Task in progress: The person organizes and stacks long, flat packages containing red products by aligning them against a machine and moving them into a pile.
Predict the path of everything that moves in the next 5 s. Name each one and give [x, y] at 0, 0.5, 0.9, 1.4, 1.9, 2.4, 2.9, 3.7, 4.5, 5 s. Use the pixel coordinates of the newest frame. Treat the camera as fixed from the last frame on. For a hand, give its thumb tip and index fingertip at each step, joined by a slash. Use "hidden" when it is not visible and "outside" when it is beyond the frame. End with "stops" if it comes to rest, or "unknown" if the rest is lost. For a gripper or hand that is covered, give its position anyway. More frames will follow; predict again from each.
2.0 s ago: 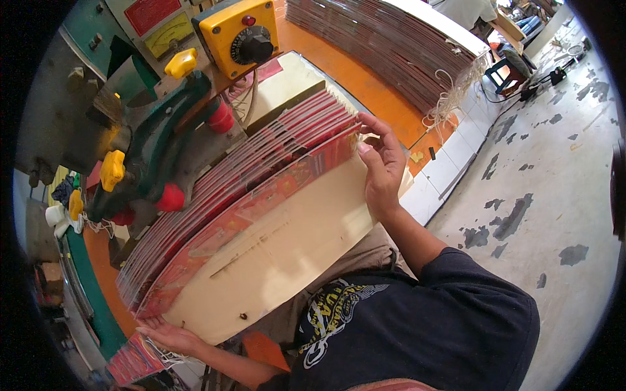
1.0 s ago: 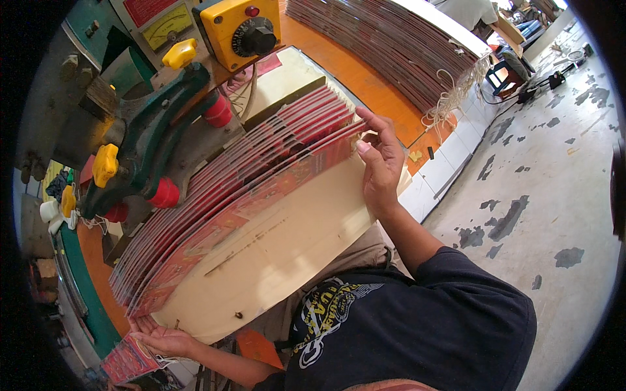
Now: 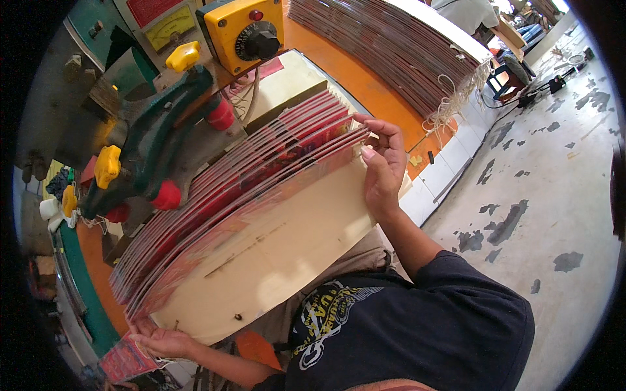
bundle of long red packages: [237, 203] [237, 203] [238, 205] [238, 199] [237, 198] [239, 200] [234, 198] [230, 196] [226, 192] [225, 192]
right hand: [367, 151]/[371, 124] [364, 153]/[373, 117] [357, 156]/[363, 109] [361, 155]/[361, 115] [366, 154]/[362, 115] [360, 156]/[360, 109] [369, 142]/[358, 114] [378, 106]/[349, 99] [384, 98]/[350, 105] [368, 108]/[355, 98]

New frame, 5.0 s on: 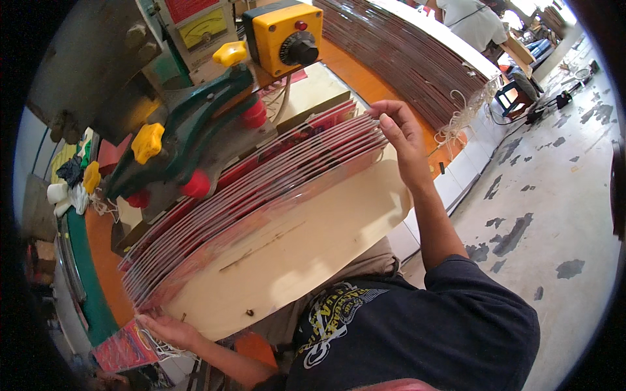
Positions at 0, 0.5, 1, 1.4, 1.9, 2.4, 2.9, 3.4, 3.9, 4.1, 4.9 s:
bundle of long red packages: [248, 189] [227, 221] [234, 210] [233, 215] [236, 219] [208, 211] [155, 272] [79, 326] [101, 344] [111, 342] [120, 341]
left hand: [138, 319]/[133, 304] [140, 317]/[130, 306] [222, 269]/[176, 245] [228, 259]/[189, 228] [224, 260]/[198, 236] [210, 271]/[175, 250] [179, 306]/[143, 280] [118, 356]/[108, 327] [89, 355]/[91, 344] [102, 353]/[104, 344] [114, 357]/[114, 345]
right hand: [386, 118]/[374, 109] [375, 157]/[368, 113] [382, 150]/[376, 106] [380, 150]/[377, 114] [389, 154]/[386, 121] [407, 74]/[422, 35] [401, 98]/[421, 34] [390, 102]/[400, 42] [374, 113]/[373, 68] [371, 115]/[368, 70] [362, 127]/[358, 80]

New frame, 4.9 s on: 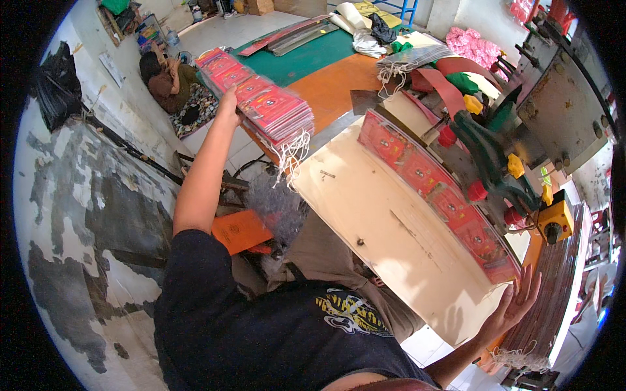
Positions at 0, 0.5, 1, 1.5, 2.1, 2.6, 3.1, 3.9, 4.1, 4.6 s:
left hand: [234, 83]/[245, 85] [233, 84]/[242, 84] [231, 85]/[237, 85] [234, 84]/[242, 83] [233, 84]/[242, 86] [236, 84]/[246, 83] [238, 85]/[246, 84] [235, 91]/[238, 112] [232, 90]/[237, 113] [245, 110]/[239, 109]
right hand: [516, 287]/[539, 273] [510, 288]/[533, 276] [506, 285]/[527, 274] [504, 285]/[524, 273] [396, 267]/[431, 223] [272, 161]/[327, 111] [279, 149]/[321, 103] [283, 148]/[316, 114] [284, 147]/[320, 112] [289, 141]/[316, 111]

